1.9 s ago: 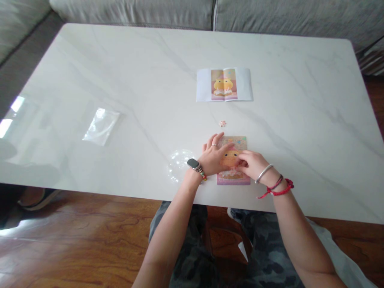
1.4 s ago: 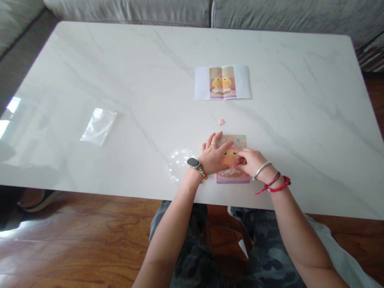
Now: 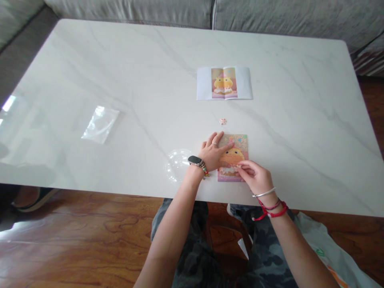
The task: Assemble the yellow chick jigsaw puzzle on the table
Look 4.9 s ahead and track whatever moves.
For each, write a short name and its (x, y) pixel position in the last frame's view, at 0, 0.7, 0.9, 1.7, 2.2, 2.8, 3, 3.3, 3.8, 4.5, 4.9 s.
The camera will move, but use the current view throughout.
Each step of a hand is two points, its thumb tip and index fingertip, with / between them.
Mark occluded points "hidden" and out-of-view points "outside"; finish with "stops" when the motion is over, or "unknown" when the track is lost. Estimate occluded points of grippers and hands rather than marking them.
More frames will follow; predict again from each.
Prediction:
small pink and white jigsaw piece: (223, 122) (223, 122) (223, 122) (223, 122) (223, 122) (223, 122) (223, 122) (223, 122) (224, 124) (225, 128) (234, 149)
left hand: (230, 166)/(234, 144) (230, 165)/(234, 144) (230, 165)/(233, 144) (231, 168)/(233, 144) (231, 168)/(232, 144) (230, 162)/(232, 140) (218, 138)/(217, 124) (208, 131)/(208, 123) (222, 127)/(226, 123) (226, 128)/(223, 129) (235, 153)/(235, 153)
right hand: (239, 170)/(237, 166) (237, 168)/(236, 171) (236, 168)/(237, 170) (240, 175)/(233, 171) (241, 180)/(233, 171) (254, 157)/(245, 152) (254, 136)/(247, 133) (252, 134)/(246, 132) (259, 134)/(250, 133) (245, 140)/(238, 137) (236, 153)/(232, 148)

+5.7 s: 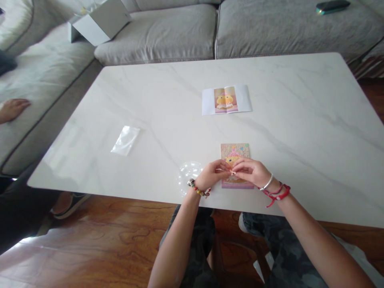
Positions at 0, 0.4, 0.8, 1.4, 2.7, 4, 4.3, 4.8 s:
left hand: (233, 175)/(231, 170) (234, 175)/(233, 172) (227, 178)/(229, 174) stops

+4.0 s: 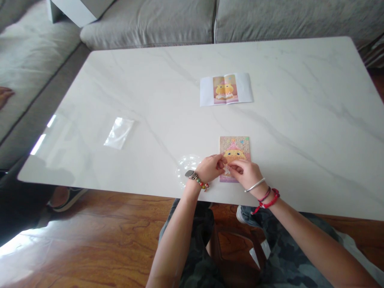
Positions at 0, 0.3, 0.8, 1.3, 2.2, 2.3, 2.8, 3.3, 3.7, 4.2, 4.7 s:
left hand: (221, 172)/(226, 166) (221, 172)/(226, 166) (223, 170)/(226, 166) (223, 170)/(226, 166) (225, 169)/(226, 165) (225, 170)/(226, 164) (226, 183)/(223, 165) unknown
right hand: (231, 169)/(228, 167) (231, 169)/(228, 167) (232, 168)/(229, 169) (229, 170)/(228, 170) (228, 187)/(227, 170) (235, 181)/(233, 165) (255, 183)/(254, 165) (252, 181)/(249, 161) (252, 180)/(248, 161) (250, 162)/(247, 145) (243, 118)/(246, 102)

